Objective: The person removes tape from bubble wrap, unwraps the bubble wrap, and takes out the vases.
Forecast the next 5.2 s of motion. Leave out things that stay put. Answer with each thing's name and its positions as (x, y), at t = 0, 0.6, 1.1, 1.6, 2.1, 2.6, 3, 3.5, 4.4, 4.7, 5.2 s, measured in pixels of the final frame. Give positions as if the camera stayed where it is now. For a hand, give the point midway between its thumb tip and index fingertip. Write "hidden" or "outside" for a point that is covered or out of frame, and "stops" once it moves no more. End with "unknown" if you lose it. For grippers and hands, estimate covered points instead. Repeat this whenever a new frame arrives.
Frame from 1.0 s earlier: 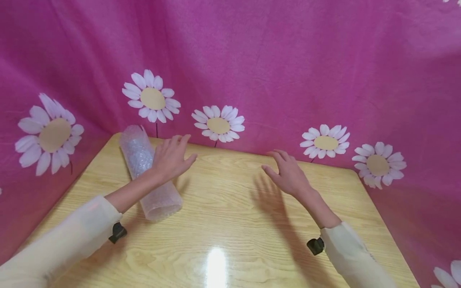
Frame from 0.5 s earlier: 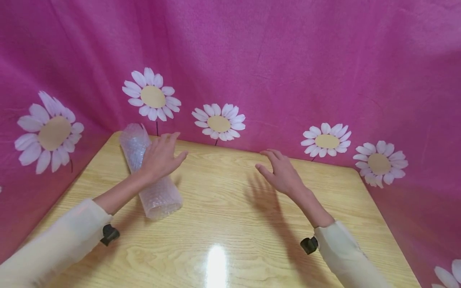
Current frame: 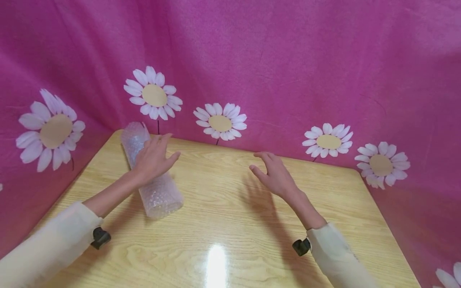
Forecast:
left hand: (180, 143) (171, 144) (165, 144) (159, 146) (153, 148) (151, 152) (149, 153) (147, 154) (147, 156) (147, 157) (143, 154)
right hand: (254, 160) (245, 163) (236, 163) (228, 164) (218, 165) (206, 166) (195, 168) (184, 167) (168, 166) stops

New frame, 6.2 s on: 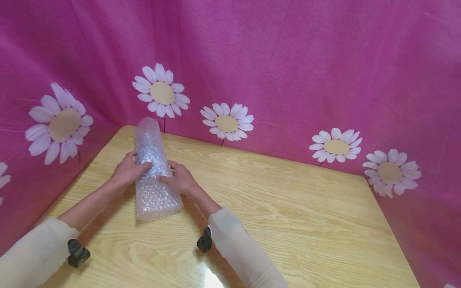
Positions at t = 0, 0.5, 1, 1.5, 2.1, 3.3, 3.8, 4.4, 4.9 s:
vase rolled in bubble wrap: (154, 166) (154, 166) (155, 168) (157, 169) (161, 172) (175, 174) (183, 175) (193, 177) (199, 182)
left hand: (149, 157) (151, 155) (153, 157) (155, 159) (159, 161) (173, 162) (181, 163) (191, 166) (196, 171)
right hand: (168, 167) (167, 163) (171, 163) (174, 163) (176, 165) (190, 167) (198, 168) (207, 171) (212, 175)

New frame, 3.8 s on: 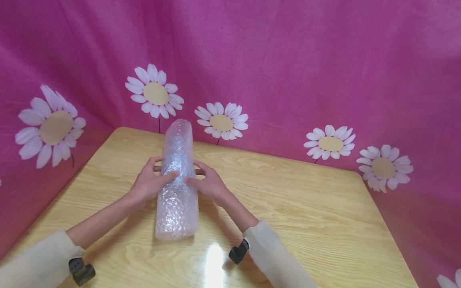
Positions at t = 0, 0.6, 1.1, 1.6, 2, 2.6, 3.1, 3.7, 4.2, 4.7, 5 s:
vase rolled in bubble wrap: (179, 175) (189, 177) (194, 182) (204, 185) (213, 186) (220, 188) (227, 189) (235, 194) (243, 196) (247, 198) (250, 199)
left hand: (176, 163) (186, 166) (192, 171) (202, 173) (211, 174) (217, 176) (225, 178) (232, 182) (239, 185) (243, 187) (247, 189)
right hand: (193, 168) (202, 171) (207, 175) (217, 177) (225, 178) (233, 179) (240, 182) (247, 186) (254, 188) (258, 190) (262, 191)

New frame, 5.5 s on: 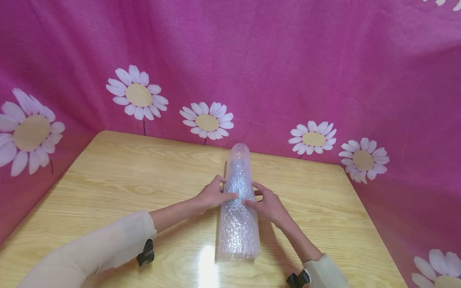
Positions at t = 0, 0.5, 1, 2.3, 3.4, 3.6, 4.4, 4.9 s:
right hand: (250, 189) (249, 189) (249, 189) (250, 190) (247, 204) (246, 205) (250, 204) (255, 200)

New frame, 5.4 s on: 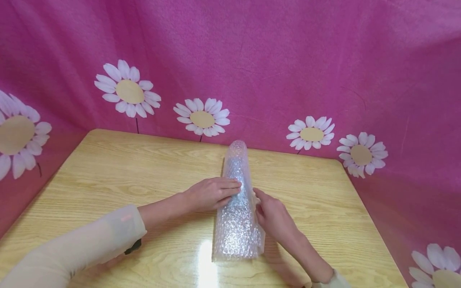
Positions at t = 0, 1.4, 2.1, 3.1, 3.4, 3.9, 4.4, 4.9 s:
right hand: (257, 195) (246, 170) (249, 170) (246, 166) (247, 166) (246, 168) (247, 167) (253, 167)

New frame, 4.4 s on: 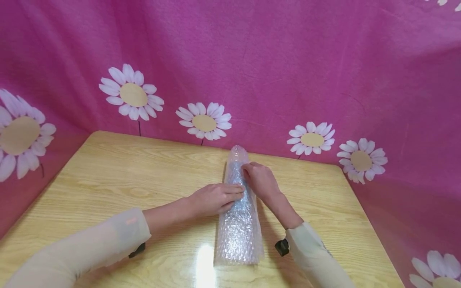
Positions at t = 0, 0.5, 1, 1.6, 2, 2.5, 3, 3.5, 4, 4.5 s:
right hand: (248, 170) (254, 171) (262, 176) (265, 179) (269, 182) (271, 184) (272, 181) (271, 181) (256, 183) (250, 186)

